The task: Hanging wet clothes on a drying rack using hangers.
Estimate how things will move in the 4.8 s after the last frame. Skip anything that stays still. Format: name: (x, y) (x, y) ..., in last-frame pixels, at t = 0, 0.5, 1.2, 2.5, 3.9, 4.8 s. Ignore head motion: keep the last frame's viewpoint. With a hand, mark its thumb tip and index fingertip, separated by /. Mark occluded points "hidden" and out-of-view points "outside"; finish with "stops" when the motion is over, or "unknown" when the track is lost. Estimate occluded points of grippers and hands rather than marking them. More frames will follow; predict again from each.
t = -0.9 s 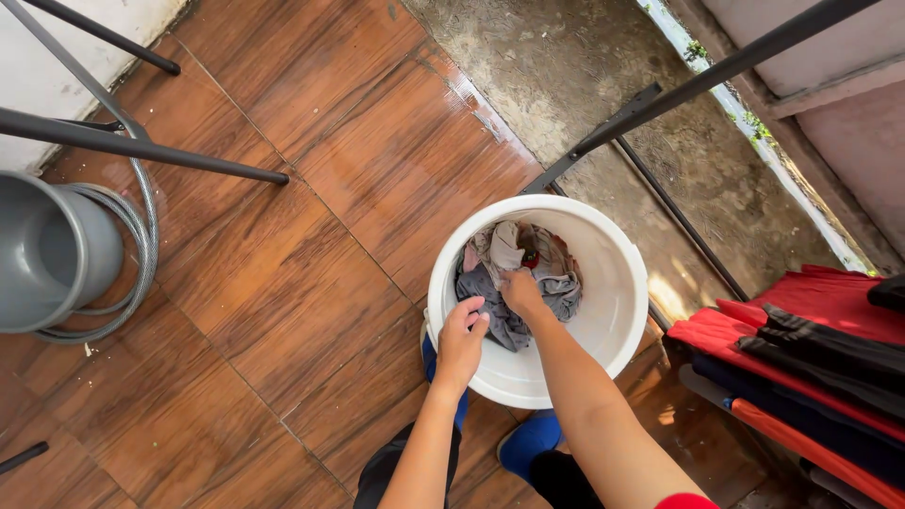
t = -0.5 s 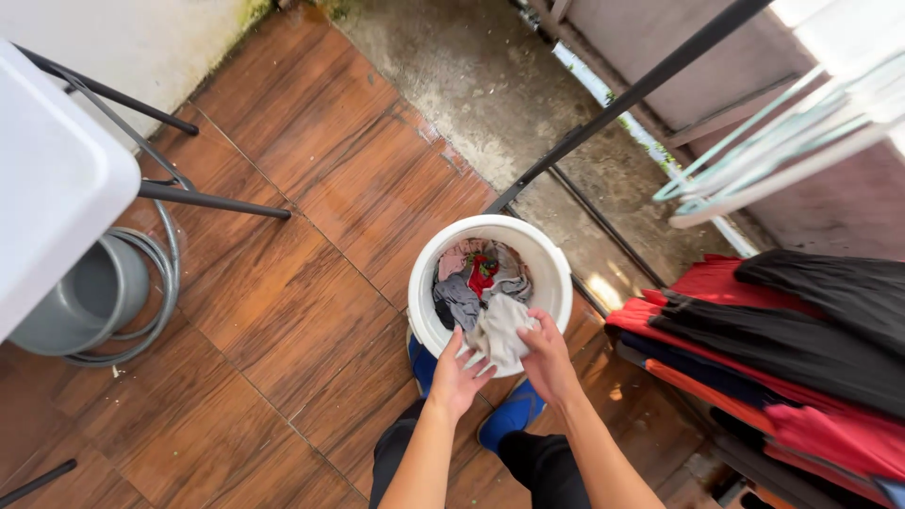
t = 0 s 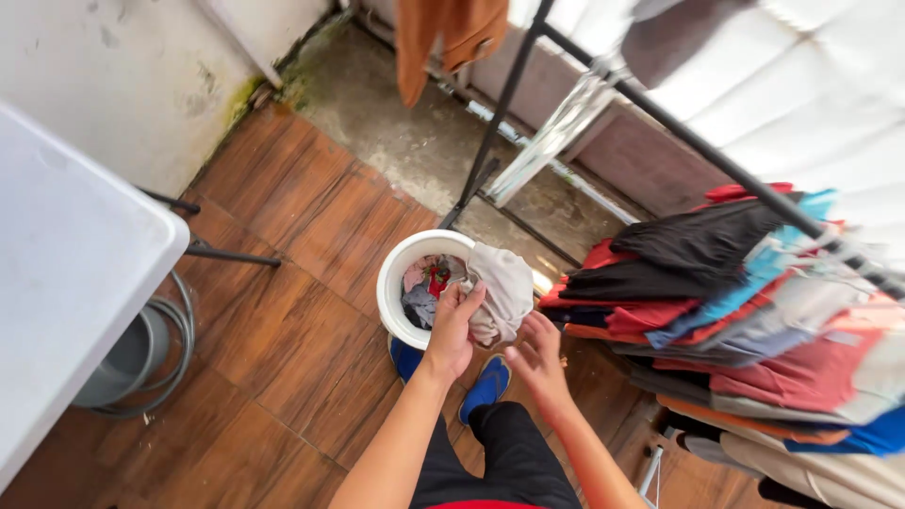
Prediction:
pale pinkish-white underwear: (501, 290) (578, 351) (618, 323) (618, 326) (619, 329) (611, 331)
left hand: (480, 286)/(481, 291) (540, 334)/(536, 317) (578, 285)/(555, 283) (576, 298)/(555, 266) (478, 292)/(486, 278) (516, 295)/(517, 279)
right hand: (509, 350)/(524, 317) (623, 366)/(619, 346) (677, 326)/(674, 309) (725, 340)/(732, 333) (788, 309)/(780, 308) (741, 283)/(739, 282)

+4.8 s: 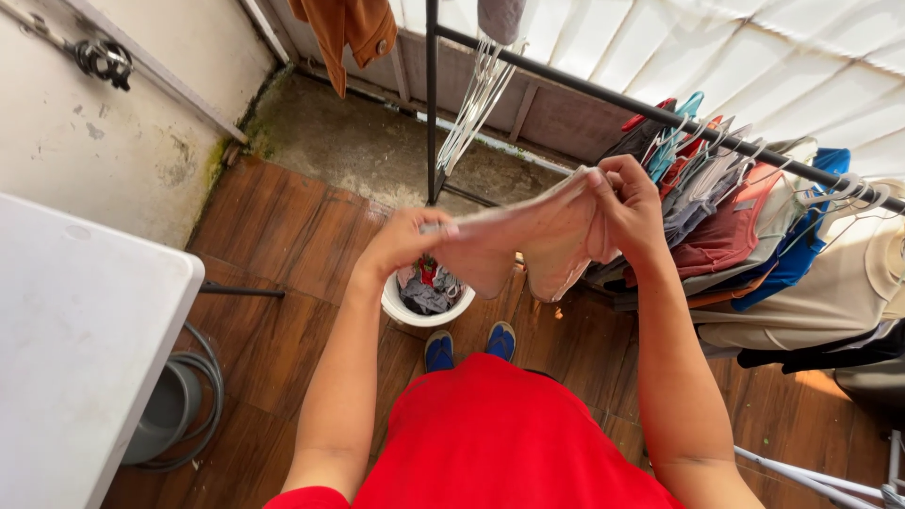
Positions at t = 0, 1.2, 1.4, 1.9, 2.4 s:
pale pinkish-white underwear: (526, 238) (526, 269) (530, 265) (457, 308) (394, 267)
left hand: (456, 234)/(455, 225) (479, 255)/(476, 238) (491, 272)/(489, 264) (442, 318)/(433, 311) (400, 295)/(391, 291)
right hand: (593, 176)/(595, 176) (574, 244)/(581, 237) (575, 243)/(577, 240) (499, 280)/(497, 275) (459, 122)/(473, 107)

